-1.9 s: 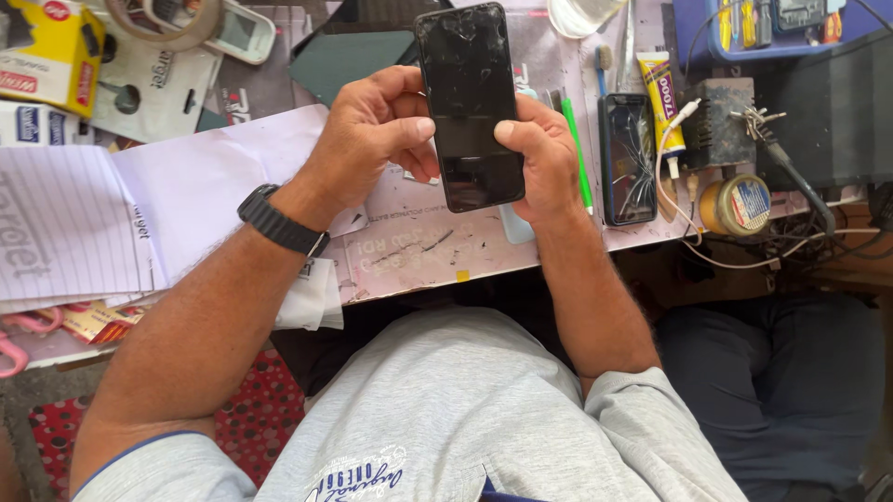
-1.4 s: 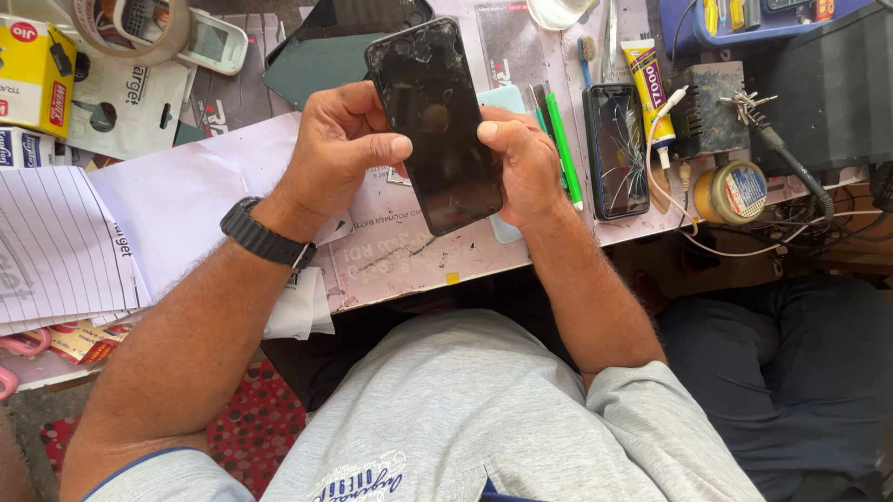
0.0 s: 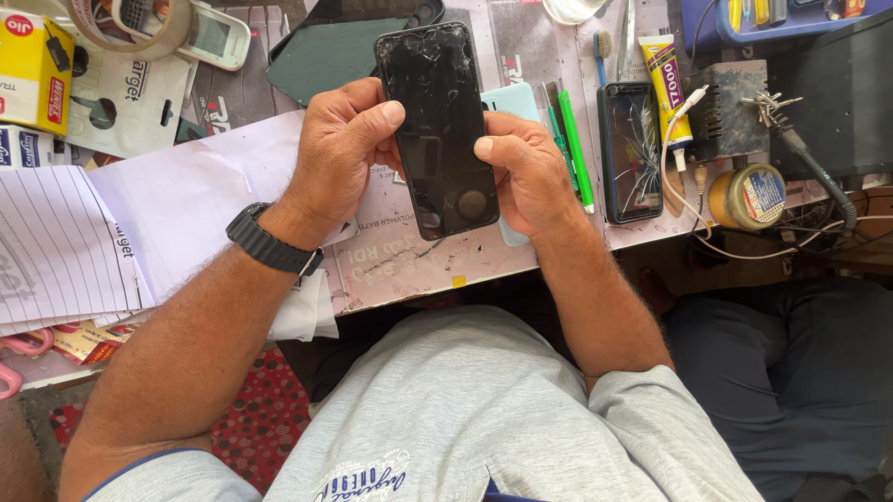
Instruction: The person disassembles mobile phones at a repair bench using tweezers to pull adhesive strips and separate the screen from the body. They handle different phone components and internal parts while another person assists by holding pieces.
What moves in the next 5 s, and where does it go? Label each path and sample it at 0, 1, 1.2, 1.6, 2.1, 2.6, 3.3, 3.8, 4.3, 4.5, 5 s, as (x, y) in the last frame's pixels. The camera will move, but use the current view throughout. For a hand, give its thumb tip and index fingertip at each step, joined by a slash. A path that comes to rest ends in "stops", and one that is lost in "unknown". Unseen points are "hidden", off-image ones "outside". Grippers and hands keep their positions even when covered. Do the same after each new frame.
black smartphone with cracked screen and exposed battery: (437, 130) (405, 125) (357, 117) (349, 130) (353, 140) (354, 146) (352, 139) (354, 140) (356, 141) (361, 130) (359, 125)
light blue phone back cover: (511, 109) (511, 109) (511, 109) (498, 169) (489, 154) (470, 163) stops
thin black strip: (430, 248) (430, 248) (430, 248) (430, 248) (430, 248) (430, 248) (430, 248) (440, 220) (451, 191) (460, 186) (457, 193)
yellow-green precision screwdriver: (556, 172) (556, 172) (556, 172) (556, 172) (519, 181) (485, 190) (542, 122) (545, 151) stops
left hand: (394, 106)/(412, 119) (374, 80)/(409, 78) (314, 46)/(407, 77) (293, 64)/(378, 83) (317, 91)/(381, 102) (335, 97)/(387, 117) (325, 78)/(381, 103) unknown
right hand: (485, 143)/(450, 126) (466, 174)/(431, 136) (490, 151)/(471, 128) (493, 209)/(539, 138) (501, 195)/(537, 132) (492, 187)/(500, 161) (538, 146)/(544, 141) (435, 231)/(421, 224) (454, 202)/(465, 175) (463, 196)/(474, 169) (456, 199)/(460, 185)

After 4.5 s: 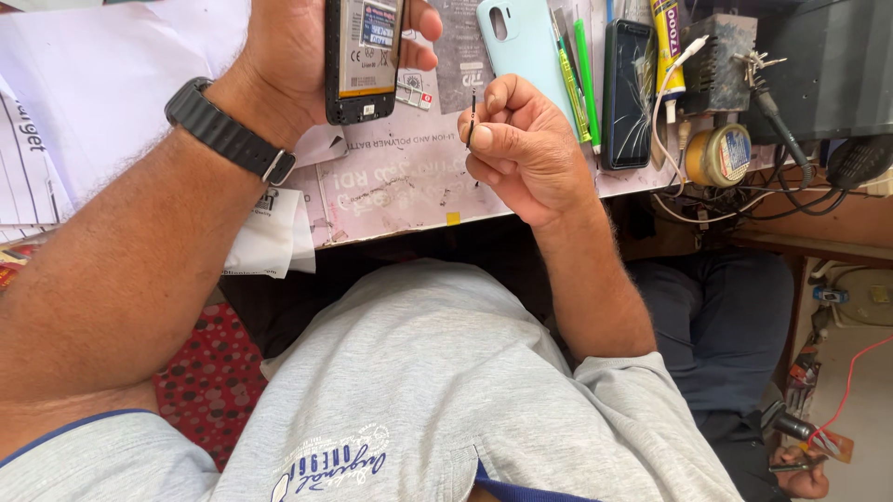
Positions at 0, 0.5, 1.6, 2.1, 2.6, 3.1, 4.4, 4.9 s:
black smartphone with cracked screen and exposed battery: (366, 35) (365, 27) (363, 51) (361, 53) (354, 47) outside (137, 49) (204, 66)
small SIM card tray: (413, 96) (413, 96) (413, 96) (413, 96) (413, 96) (418, 91) (406, 134) (310, 131)
thin black strip: (472, 120) (457, 132) (419, 144) (411, 140) (411, 156) stops
left hand: outside outside outside/(409, 18) (341, 1)/(394, 43) outside/(397, 26) outside outside (284, 109)/outside
right hand: (478, 129)/(492, 101) (458, 138)/(468, 121) (425, 148)/(415, 140) (426, 151)/(421, 143) (428, 106)/(434, 76) (428, 104)/(422, 69) (428, 129)/(426, 106) (358, 108)/(355, 90)

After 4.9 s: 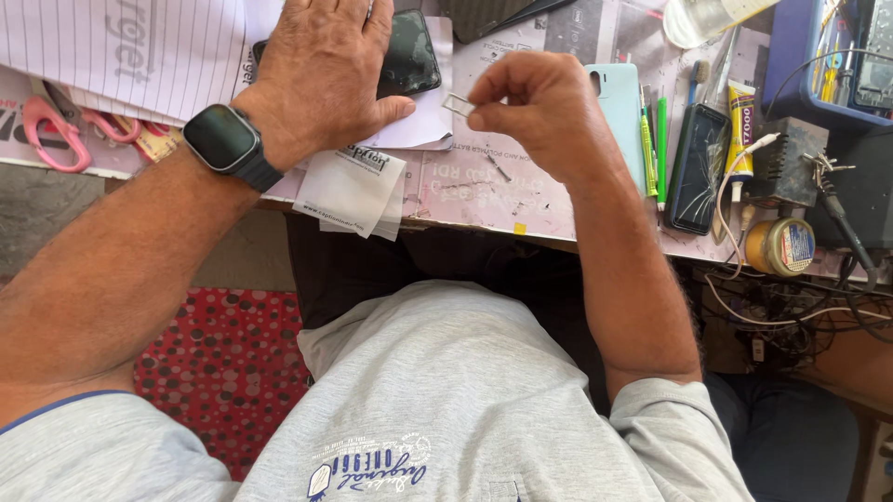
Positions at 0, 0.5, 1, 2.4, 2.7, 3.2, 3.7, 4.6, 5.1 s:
black smartphone with cracked screen and exposed battery: (366, 59) (345, 75) (390, 70) stops
light blue phone back cover: (618, 128) (618, 128) (618, 128) (618, 128) (618, 128) (618, 128) (605, 130) (580, 113) (316, 31)
small SIM card tray: (459, 105) (368, 75) (374, 70) (374, 70) (374, 70) (374, 70) (374, 70) (374, 70) hidden
left hand: (410, 107)/outside (347, 98)/(331, 27) (373, 96)/(366, 67) (465, 139)/(478, 139) (471, 140)/(490, 126) (357, 80)/(370, 69) (295, 76)/(306, 60) (528, 113)/(525, 95) (340, 75)/(339, 58)
right hand: (473, 115)/(475, 100) (385, 77)/(384, 63) (524, 133)/(529, 113) (494, 168)/(505, 168) (488, 173)/(496, 166) (547, 181)/(555, 178) (547, 192)/(602, 155) (534, 189)/(588, 154) (610, 177)/(657, 162)

